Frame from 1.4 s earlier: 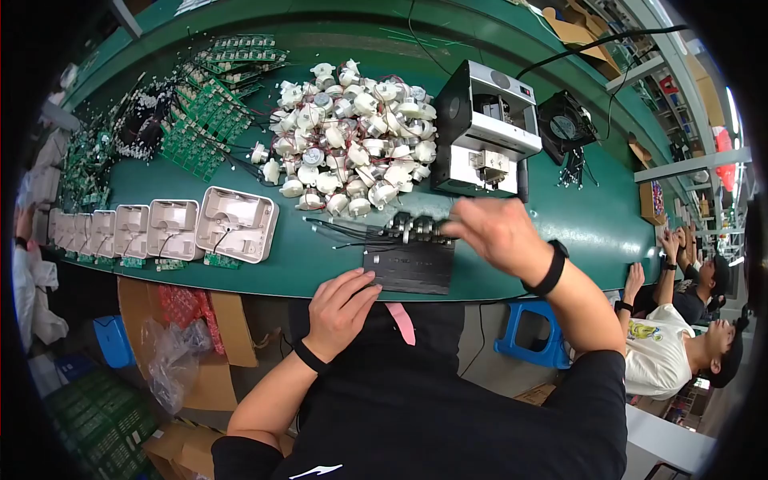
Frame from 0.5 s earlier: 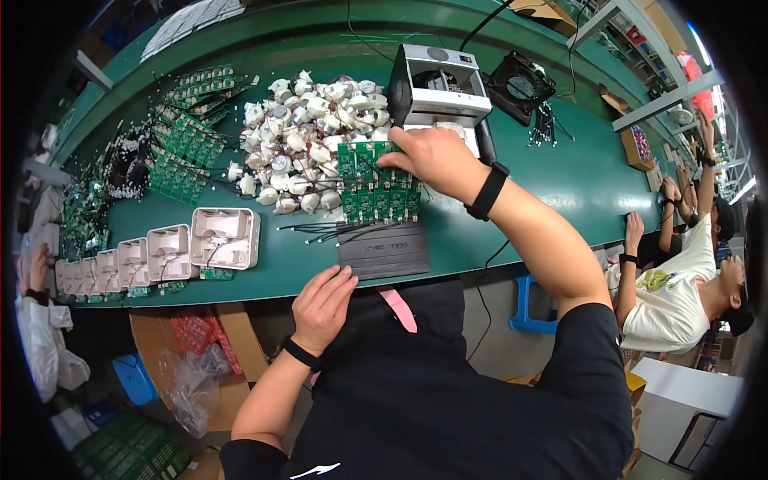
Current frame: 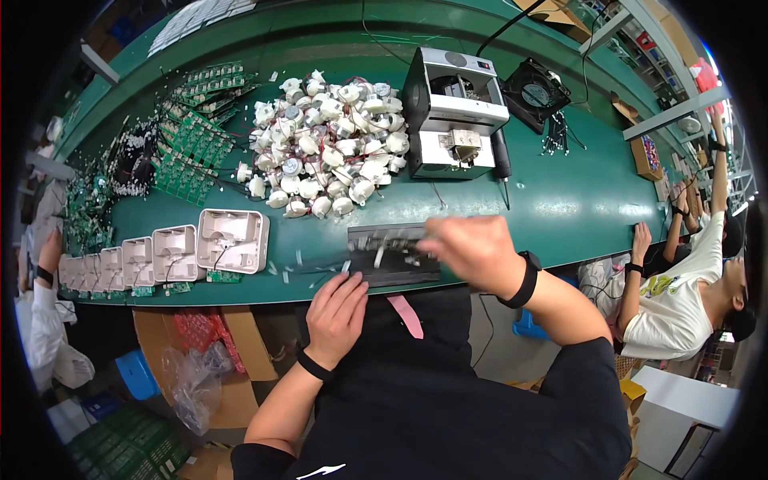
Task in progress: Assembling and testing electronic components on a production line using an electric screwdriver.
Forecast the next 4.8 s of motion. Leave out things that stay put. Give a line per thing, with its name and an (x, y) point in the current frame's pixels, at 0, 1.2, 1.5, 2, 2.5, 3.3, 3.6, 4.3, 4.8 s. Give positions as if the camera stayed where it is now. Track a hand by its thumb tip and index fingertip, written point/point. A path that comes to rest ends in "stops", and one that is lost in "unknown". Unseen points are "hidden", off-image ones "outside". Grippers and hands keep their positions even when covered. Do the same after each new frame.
green circuit board panel with wires: (394, 248) (409, 221) (418, 220) (387, 212) (382, 211) (377, 211) (396, 194) (399, 226) (391, 216)
left hand: (361, 297)/(364, 288) (370, 255)/(369, 232) (359, 274)/(352, 255) (362, 276)/(358, 264) unknown
right hand: (426, 249)/(430, 231) (424, 213)/(425, 188) (424, 195)/(433, 178) (392, 197)/(405, 185) (394, 206)/(403, 194) (394, 219)/(399, 204) (383, 171)/(390, 155) (360, 187)/(372, 164) (356, 175)/(375, 157)

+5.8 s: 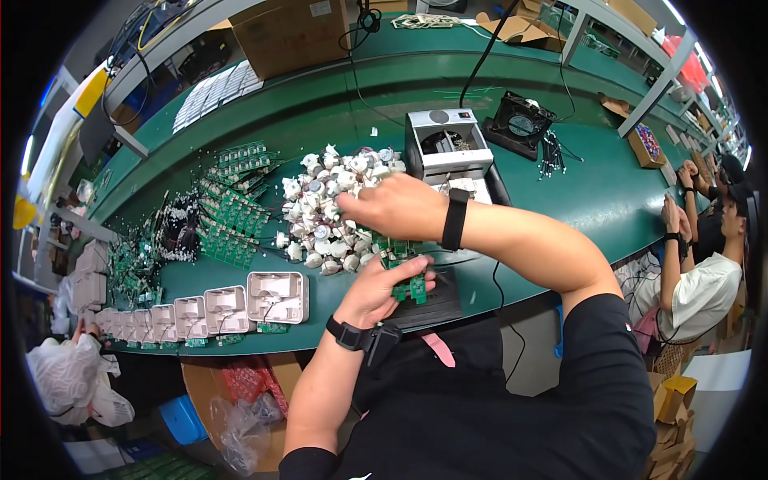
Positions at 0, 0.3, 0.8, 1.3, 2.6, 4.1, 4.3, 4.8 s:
green circuit board panel with wires: (400, 262) (387, 259) (377, 281) (370, 289) hidden hidden hidden hidden
green circuit board panel with wires: (228, 242) (228, 242) (228, 242) (228, 242) (228, 242) (427, 244) (437, 262) (429, 271)
left hand: (417, 260)/(426, 253) (391, 266)/(398, 254) (309, 259)/(378, 233) (332, 272)/(375, 250) (133, 244)/(129, 251) (386, 301)/(358, 273) (408, 320)/(376, 277) (408, 323)/(381, 280)
right hand: (351, 218)/(353, 205) (353, 195)/(359, 177) (349, 269)/(354, 254) (348, 261)/(335, 251) (459, 163)/(458, 153) (427, 250)/(420, 225) (435, 262)/(431, 244) (432, 274)/(428, 259)

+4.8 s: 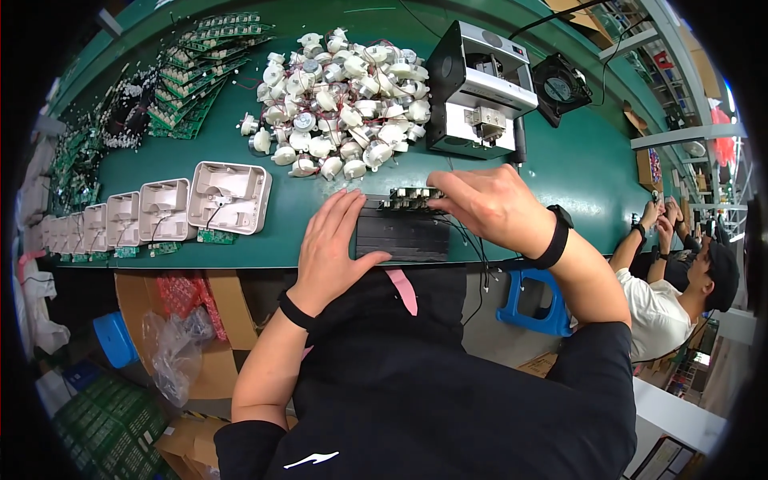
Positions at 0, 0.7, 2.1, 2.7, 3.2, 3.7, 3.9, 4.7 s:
green circuit board panel with wires: (414, 199) (407, 191) (433, 244) (414, 194) (404, 194) (409, 165) (406, 177) (386, 179)
left hand: (381, 255)/(363, 197) (382, 263)/(364, 200) (401, 291)/(406, 262) (365, 244)/(360, 223) (369, 243)/(365, 225) (366, 240)/(366, 223) (364, 243)/(363, 225) (381, 173)/(379, 159)
right hand: (437, 205)/(440, 186) (425, 195)/(429, 168) (454, 221)/(457, 203) (424, 178)/(427, 167) (418, 182)/(414, 169) (398, 132)/(400, 118) (385, 143)/(386, 128) (373, 140)/(382, 128)

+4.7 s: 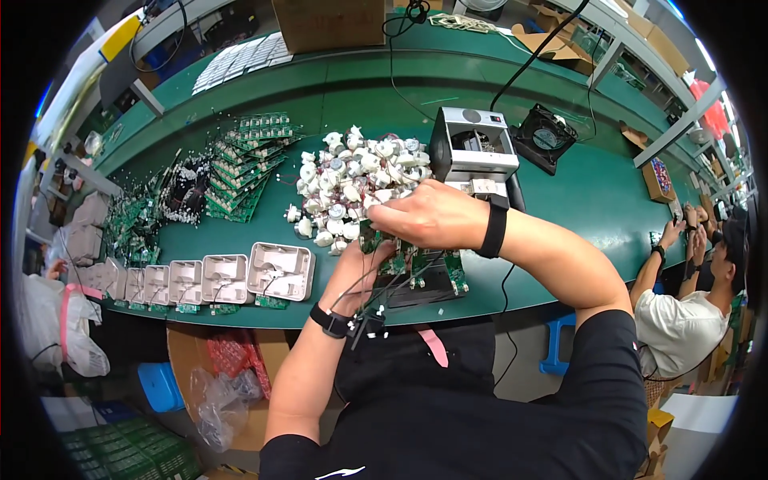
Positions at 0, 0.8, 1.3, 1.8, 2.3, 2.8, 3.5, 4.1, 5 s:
green circuit board panel with wires: (410, 252) (384, 276) (197, 233) hidden hidden hidden hidden hidden hidden
green circuit board panel with wires: (264, 124) (264, 124) (264, 124) (264, 124) (266, 130) (238, 97) (418, 288) (438, 251) (424, 271)
left hand: (397, 248)/(396, 236) (329, 249)/(381, 232) (144, 235)/(186, 196) (128, 193)/(131, 195) (280, 142)/(276, 120) (226, 114)/(227, 104) (359, 307)/(372, 299) (372, 273)/(377, 259) (402, 306)/(389, 282)
right hand: (383, 224)/(388, 214) (358, 260)/(357, 250) (346, 178)/(342, 136) (495, 208)/(494, 195) (469, 262)/(474, 245) (465, 270)/(474, 252) (409, 247)/(401, 184) (460, 246)/(454, 222) (451, 269)/(443, 249)

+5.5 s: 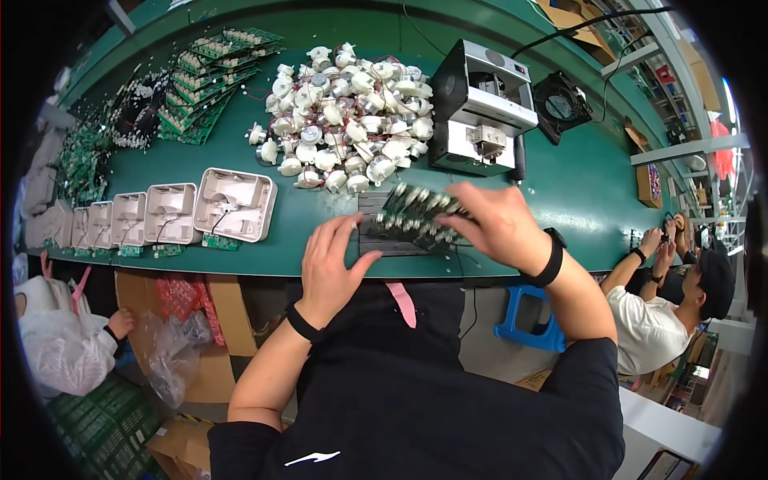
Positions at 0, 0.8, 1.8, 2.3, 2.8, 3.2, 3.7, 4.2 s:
green circuit board panel with wires: (418, 217) (421, 219) (407, 206) (415, 213) (414, 184) (412, 171) (376, 162) (363, 150)
left hand: (374, 252)/(357, 223) (411, 253)/(416, 236) (373, 239)/(369, 233) (381, 240)/(368, 229) (390, 201)/(384, 202) (398, 177)/(406, 175) (379, 162)/(382, 160) (356, 146)/(386, 151)
right hand: (445, 218)/(450, 190) (438, 219)/(443, 175) (406, 188)/(415, 170) (402, 188)/(399, 159) (387, 135)/(385, 120) (391, 116)/(402, 108) (374, 88)/(392, 85) (366, 77)/(361, 69)

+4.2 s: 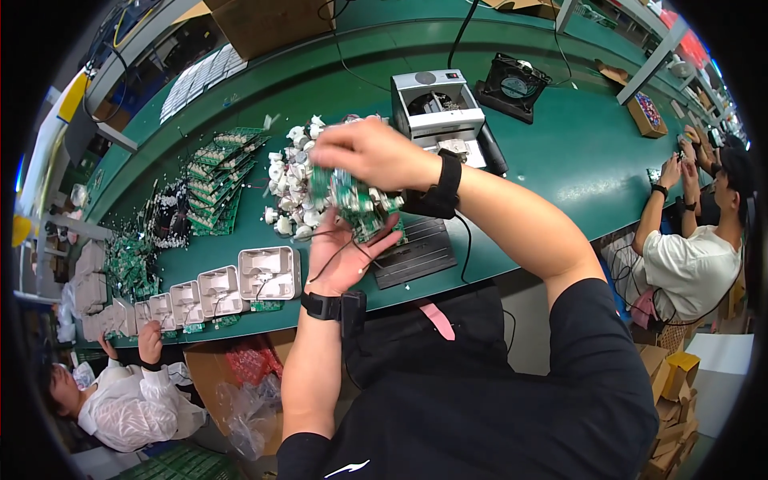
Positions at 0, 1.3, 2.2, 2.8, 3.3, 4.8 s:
green circuit board panel with wires: (356, 200) (350, 218) (116, 257) hidden hidden hidden
black slotted plate: (413, 252) (413, 252) (413, 252) (410, 247) (369, 208) (331, 62)
left hand: (343, 201)/(371, 196) (345, 219)/(362, 200) (98, 247)/(108, 243) (177, 280)/(187, 277) (382, 282)/(368, 226) (307, 93)/outside
right hand: (318, 151)/(315, 145) (348, 186)/(351, 167) (394, 224)/(382, 180) (445, 278)/(423, 213) (411, 243)/(393, 163) (411, 67)/(382, 79)

